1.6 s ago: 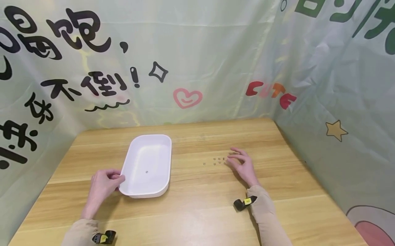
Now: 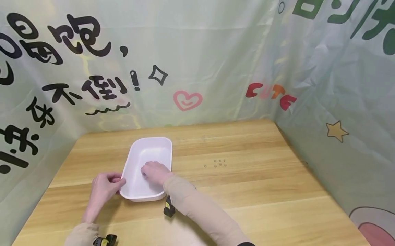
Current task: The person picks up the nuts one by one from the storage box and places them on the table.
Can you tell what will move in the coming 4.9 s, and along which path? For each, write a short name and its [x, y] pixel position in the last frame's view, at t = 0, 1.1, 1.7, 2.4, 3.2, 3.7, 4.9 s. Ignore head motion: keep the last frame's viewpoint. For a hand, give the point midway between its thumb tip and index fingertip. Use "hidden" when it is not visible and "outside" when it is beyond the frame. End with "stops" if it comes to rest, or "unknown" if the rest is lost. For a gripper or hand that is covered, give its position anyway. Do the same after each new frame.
small metal nut: hidden hidden hidden hidden [140, 173] [152, 165] [221, 156]
right hand: [148, 178] [149, 178] [151, 181] [150, 180] [144, 175] [154, 165] [224, 157]

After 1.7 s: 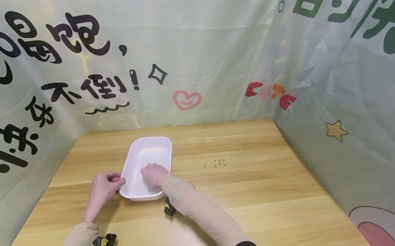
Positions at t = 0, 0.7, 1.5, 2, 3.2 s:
small metal nut: hidden hidden [139, 172] [152, 164] [220, 156]
right hand: [150, 180] [149, 179] [143, 174] [154, 164] [223, 156]

